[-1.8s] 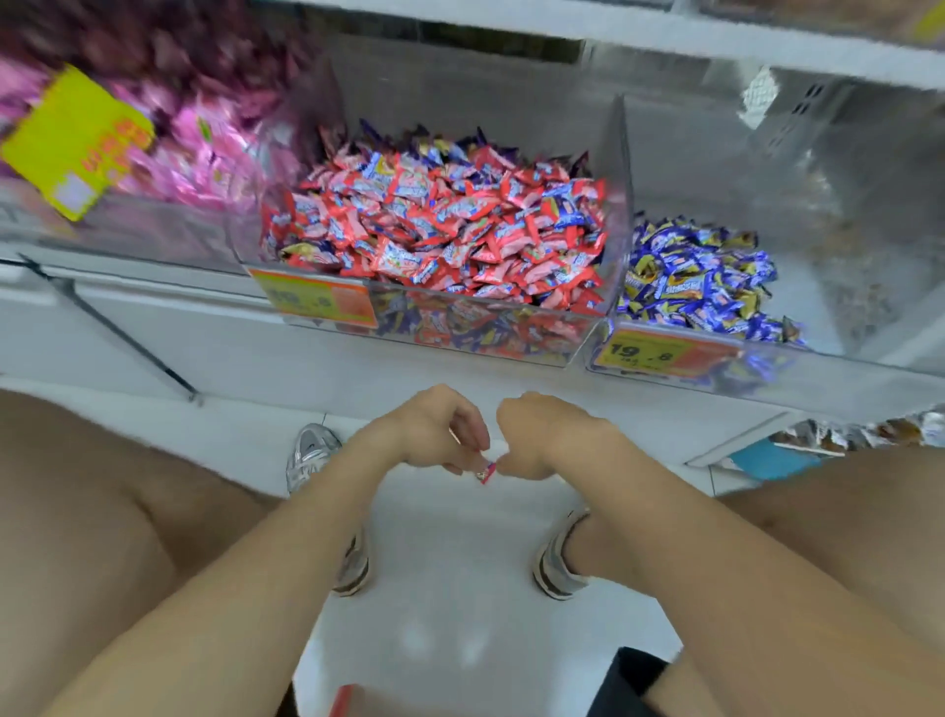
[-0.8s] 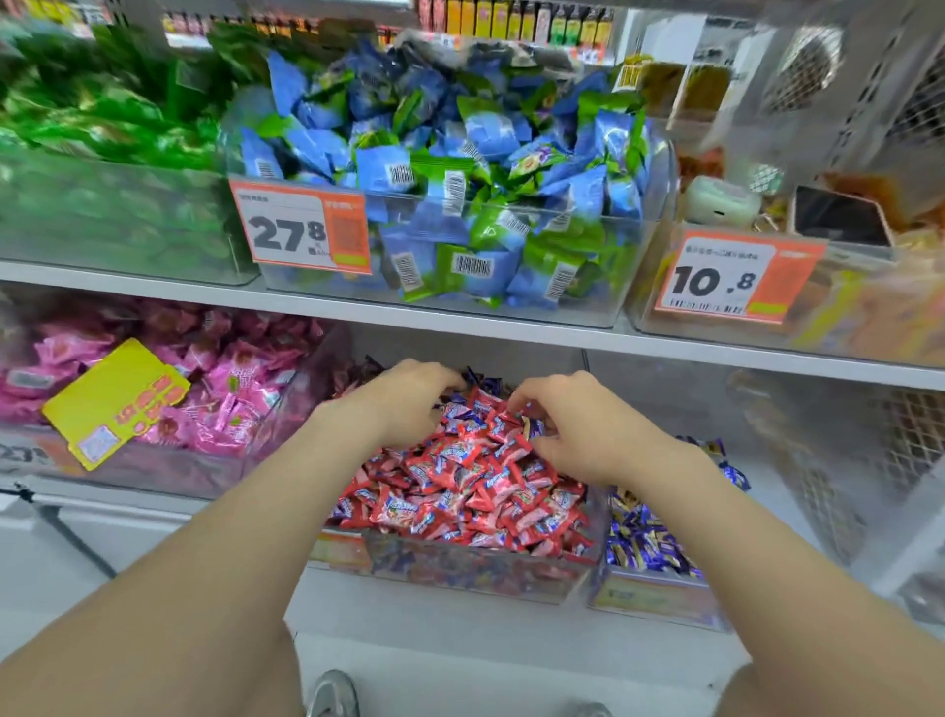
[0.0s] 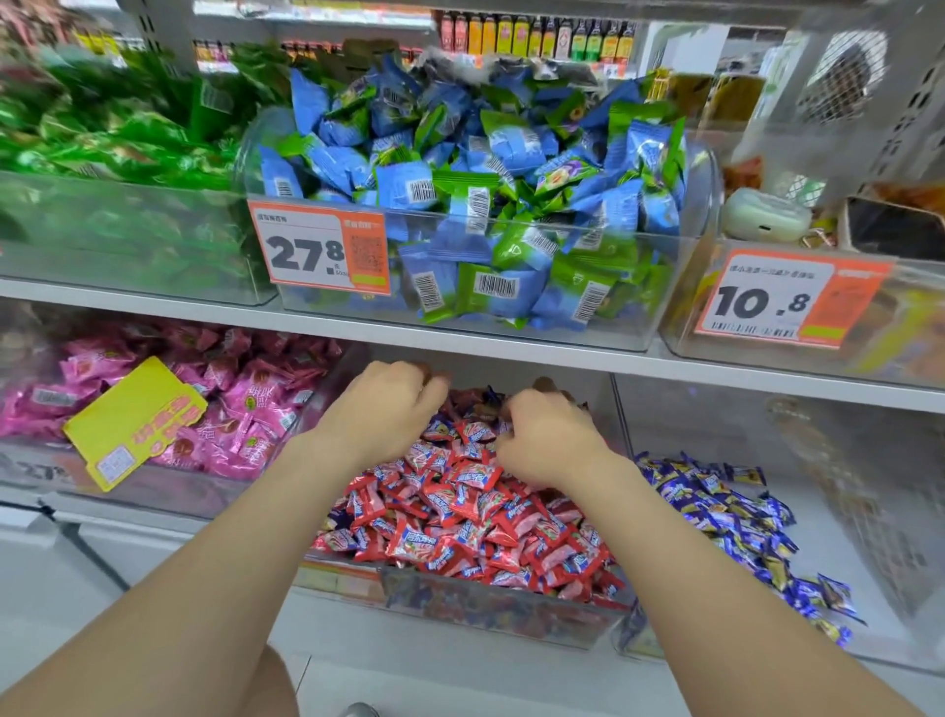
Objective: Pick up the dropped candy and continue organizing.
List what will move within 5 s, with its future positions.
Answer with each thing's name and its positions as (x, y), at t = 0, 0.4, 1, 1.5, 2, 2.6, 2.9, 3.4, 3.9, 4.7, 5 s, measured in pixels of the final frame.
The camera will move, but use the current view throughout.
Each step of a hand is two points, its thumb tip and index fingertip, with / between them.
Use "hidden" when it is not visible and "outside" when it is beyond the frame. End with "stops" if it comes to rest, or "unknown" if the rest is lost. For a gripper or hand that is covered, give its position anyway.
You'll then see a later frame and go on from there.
handful of blue wrapped candies: hidden hidden hidden hidden (408, 406) (381, 434) (383, 423) (387, 405) (404, 409) (435, 418) (565, 444)
handful of blue wrapped candies: hidden hidden hidden hidden hidden hidden hidden hidden (477, 401) (514, 464) (711, 460)
left hand: (432, 382)/(415, 402) (401, 412)/(430, 410) (420, 393)/(399, 415) (398, 399)/(418, 395) (415, 408)/(399, 406) (401, 446)/(397, 439) (398, 401)/(357, 422) (394, 405)/(405, 401) (411, 447)/(418, 439) (444, 405)/(443, 406) (599, 440)/(588, 455)
right hand: (501, 439)/(512, 434) (485, 446)/(474, 430) (475, 420)/(479, 407) (486, 400)/(484, 407) (441, 444)/(446, 437) (458, 394)/(476, 414) (439, 402)/(438, 408) (435, 412)/(451, 398) (469, 411)/(474, 395) (509, 458)/(511, 443) (704, 468)/(699, 456)

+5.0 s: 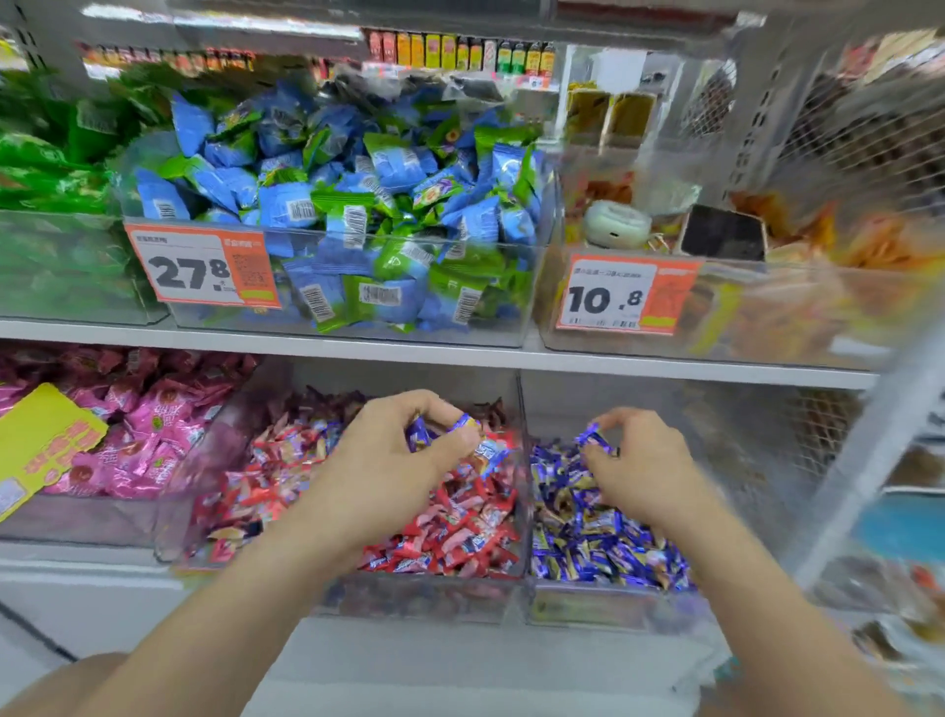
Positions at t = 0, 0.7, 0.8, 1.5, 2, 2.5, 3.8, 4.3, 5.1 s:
left hand: (476, 428)/(468, 443) (553, 441)/(595, 425) (482, 442)/(518, 430) (369, 451)/(354, 398) (380, 517)/(381, 485) (348, 481)/(357, 461) (385, 510)/(352, 480) (316, 438)/(348, 434) (343, 445)/(344, 449)
right hand: (588, 447)/(587, 437) (614, 428)/(583, 434) (563, 444)/(538, 450) (383, 484)/(374, 418) (449, 443)/(411, 437) (420, 476)/(404, 481) (411, 444)/(406, 437) (394, 450)/(394, 421) (449, 408)/(429, 428)

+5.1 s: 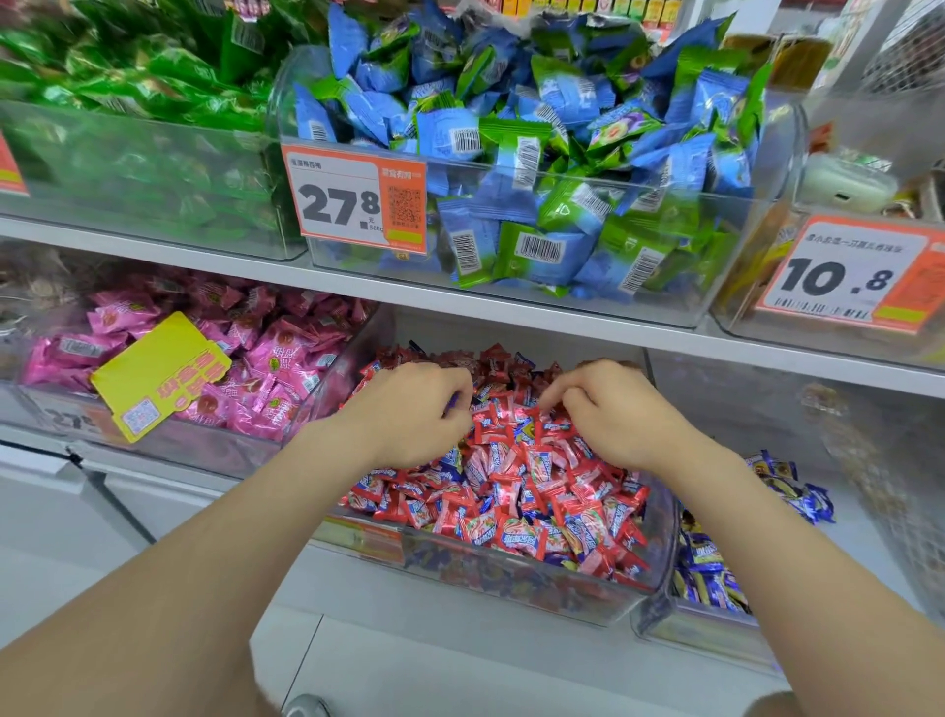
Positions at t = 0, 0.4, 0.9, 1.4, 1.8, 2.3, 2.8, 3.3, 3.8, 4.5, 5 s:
handful of blue wrapped candies: (453, 402) (449, 438) (463, 421) (477, 405) (487, 391) (451, 376) (463, 386) (476, 398) (491, 410) (776, 503) hidden
handful of blue wrapped candies: hidden hidden hidden hidden (527, 440) (534, 430) (541, 418) (550, 405) (602, 416) (816, 487) hidden
left hand: (458, 412)/(458, 417) (466, 460)/(448, 428) (479, 370)/(473, 381) (499, 401)/(470, 380) (473, 371)/(460, 390) (469, 381)/(459, 381) (455, 420)/(460, 389) (483, 433)/(478, 397) (501, 391)/(497, 416) (796, 546)/(779, 493) (497, 479)/(412, 425)
right hand: (574, 387)/(547, 406) (517, 457)/(532, 415) (549, 422)/(560, 427) (561, 381)/(581, 414) (518, 444)/(523, 432) (539, 392)/(568, 430) (504, 470)/(511, 443) (529, 409)/(575, 427) (565, 411)/(601, 428) (833, 491)/(777, 447) (585, 543)/(537, 477)

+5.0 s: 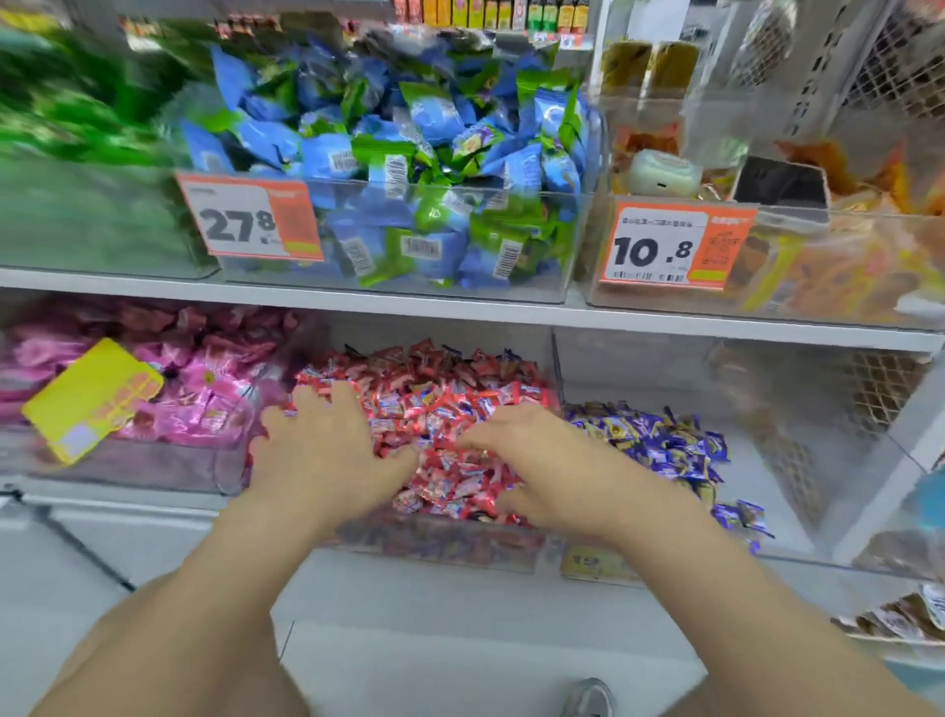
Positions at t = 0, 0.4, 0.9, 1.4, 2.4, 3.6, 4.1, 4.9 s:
left hand: (416, 453)/(338, 416) (402, 499)/(362, 417) (422, 469)/(432, 438) (419, 517)/(427, 499) (380, 504)/(410, 487) (382, 434)/(388, 413) (420, 505)/(419, 472) (443, 497)/(436, 464)
right hand: (498, 499)/(453, 447) (428, 473)/(389, 434) (467, 488)/(458, 467) (490, 486)/(456, 495) (459, 510)/(439, 463) (442, 427)/(456, 417) (430, 444)/(442, 437) (460, 458)/(461, 446)

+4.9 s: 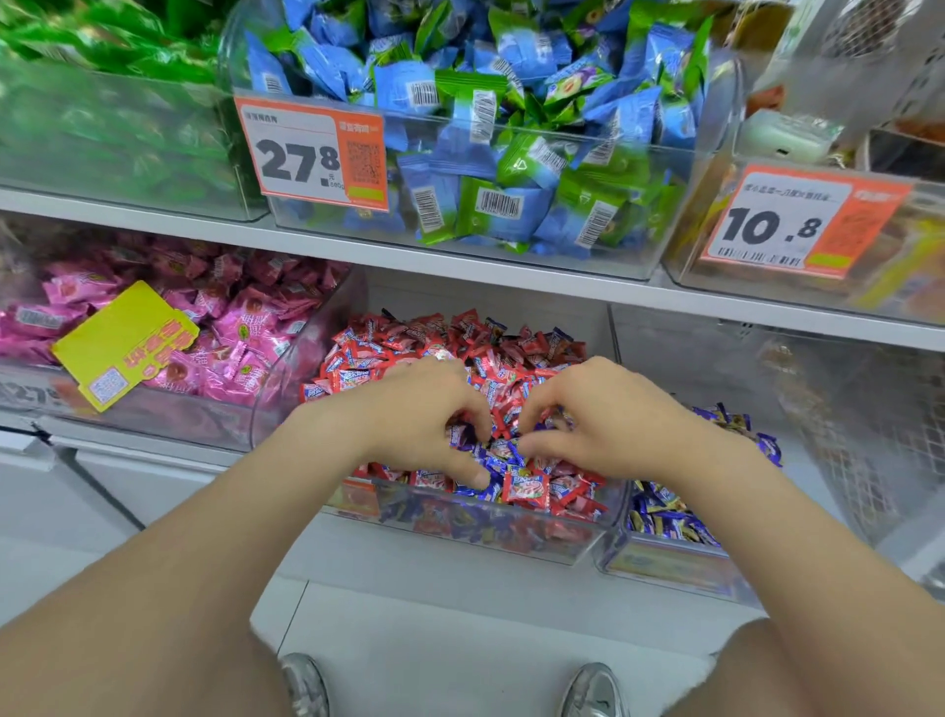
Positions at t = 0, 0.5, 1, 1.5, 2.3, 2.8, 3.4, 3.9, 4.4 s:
handful of blue wrapped candies: (462, 436) hidden hidden hidden (464, 403) (482, 420) (586, 406) (716, 428) hidden
handful of blue wrapped candies: hidden (542, 405) (549, 412) (557, 419) (552, 405) (549, 396) (678, 392) (778, 451) hidden
left hand: (491, 480)/(483, 444) (447, 398)/(478, 388) (469, 490)/(463, 456) (476, 481)/(460, 465) (480, 407)/(465, 423) (486, 433)/(456, 415) (610, 403)/(560, 429) (700, 445)/(746, 401) (423, 432)/(374, 390)
right hand: (513, 440)/(513, 428) (521, 409)/(534, 402) (519, 441)/(526, 447) (510, 440)/(542, 439) (489, 474)/(517, 448) (519, 400)/(556, 399) (666, 360)/(661, 363) (786, 455)/(740, 388) (525, 451)/(503, 423)

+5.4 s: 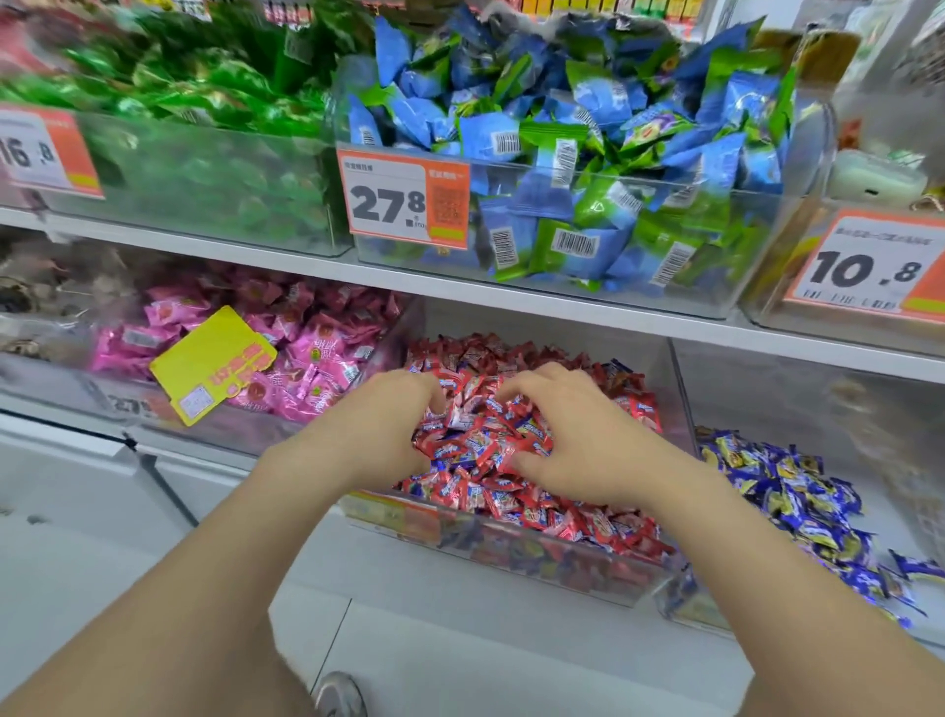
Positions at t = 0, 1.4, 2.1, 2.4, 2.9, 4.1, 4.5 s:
left hand: (429, 465)/(440, 411) (423, 446)/(449, 418) (430, 444)/(444, 431) (442, 446)/(426, 441) (439, 395)/(439, 412) (459, 436)/(449, 435) (433, 453)/(450, 439)
right hand: (507, 457)/(496, 391) (526, 431)/(507, 429) (522, 430)/(498, 433) (491, 454)/(498, 436) (498, 393)/(526, 435) (503, 404)/(496, 426) (497, 476)/(496, 429)

